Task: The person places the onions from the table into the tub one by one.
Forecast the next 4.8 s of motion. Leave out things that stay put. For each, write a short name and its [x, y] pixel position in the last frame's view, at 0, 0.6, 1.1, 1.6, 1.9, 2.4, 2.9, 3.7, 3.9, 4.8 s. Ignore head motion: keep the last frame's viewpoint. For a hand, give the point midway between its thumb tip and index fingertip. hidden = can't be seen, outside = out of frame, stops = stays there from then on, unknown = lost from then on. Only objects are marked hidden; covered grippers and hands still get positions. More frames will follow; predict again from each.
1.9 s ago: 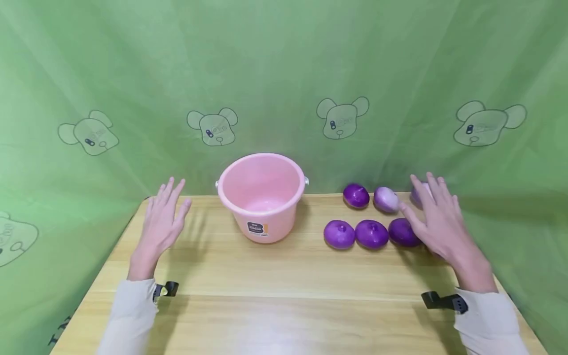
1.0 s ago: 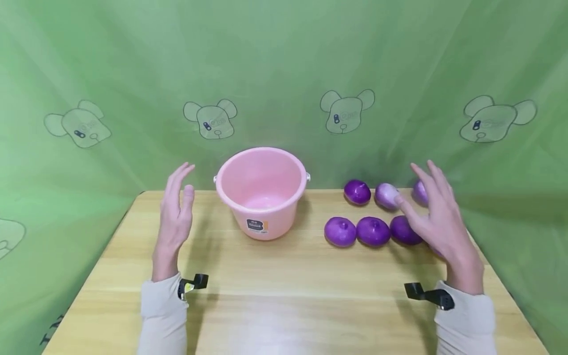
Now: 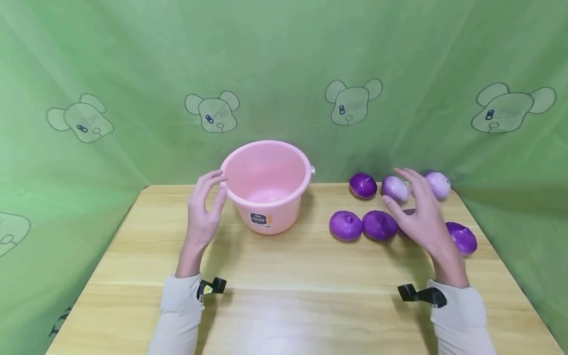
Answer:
purple onion: [345, 226] [345, 226] [345, 226] [345, 226] [345, 226] [343, 225] [341, 227] [345, 210] [349, 202] [360, 194]
left hand: [240, 183] [256, 193] [257, 199] stops
right hand: [402, 184] [382, 196] [370, 203] [360, 213] [353, 218] [349, 223] [345, 225] [350, 208] [354, 201] [364, 192]

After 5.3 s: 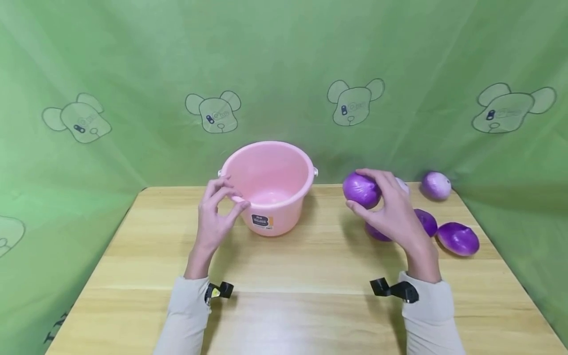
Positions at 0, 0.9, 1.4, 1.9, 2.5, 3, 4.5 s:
purple onion: [361, 189] [351, 185] [345, 181] [334, 175] [316, 172] [306, 170] [284, 177]
right hand: [366, 188] [357, 185] [351, 180] [341, 174] [324, 171] [315, 170] [292, 174]

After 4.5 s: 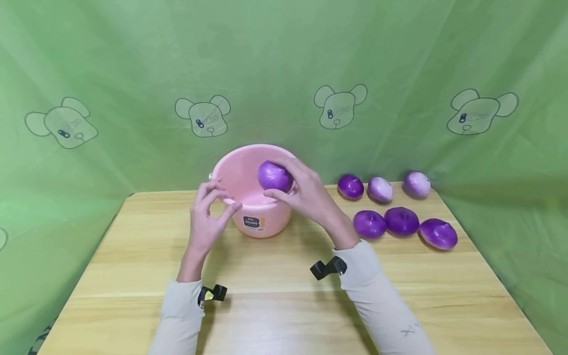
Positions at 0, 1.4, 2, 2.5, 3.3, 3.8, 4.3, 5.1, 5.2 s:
purple onion: [275, 177] [255, 200] stops
right hand: [282, 175] [281, 184] [289, 186] [307, 189] [332, 191] [341, 192] [350, 191] [364, 195] [365, 196]

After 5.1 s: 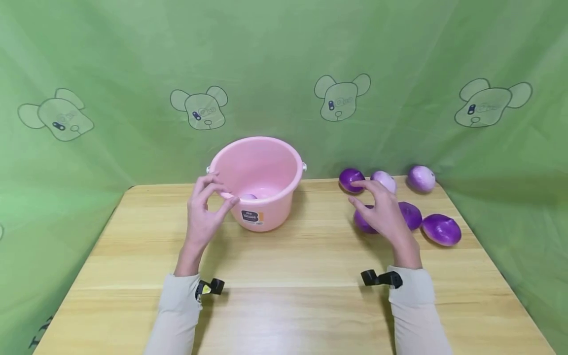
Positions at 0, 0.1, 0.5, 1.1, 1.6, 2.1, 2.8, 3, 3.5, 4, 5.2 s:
purple onion: [367, 219] [367, 219] [367, 219] [367, 219] [365, 223] [363, 225] [362, 218] [361, 214] [360, 212] [360, 209] [355, 207]
right hand: [365, 191] [366, 191] [370, 196] [369, 207] [366, 220] [365, 226] [365, 216] [364, 213] [363, 209] [363, 206] [357, 204]

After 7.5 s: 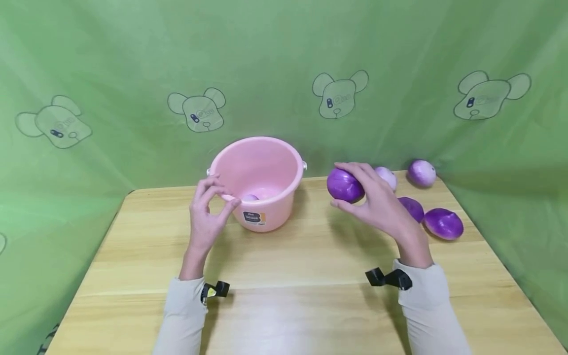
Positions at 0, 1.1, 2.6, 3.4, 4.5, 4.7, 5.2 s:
purple onion: [345, 184] [318, 168] [279, 164] [270, 171] [268, 191] stops
right hand: [347, 184] [322, 167] [286, 164] [277, 171] [282, 178] [284, 177] [304, 175]

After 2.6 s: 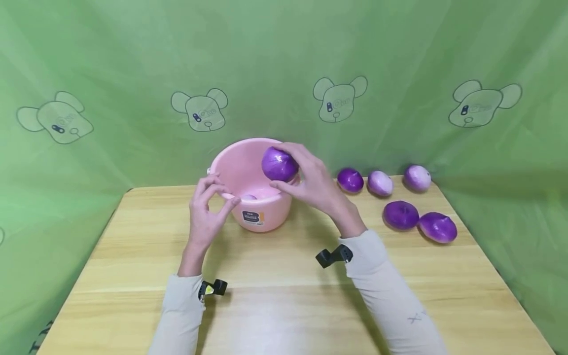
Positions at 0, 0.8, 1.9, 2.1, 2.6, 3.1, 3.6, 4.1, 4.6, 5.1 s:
purple onion: [280, 165] [271, 171] [268, 191] stops
right hand: [287, 164] [277, 171] [282, 179] [285, 177] [304, 176] [328, 179] [347, 180] [363, 181] [382, 180] [392, 182]

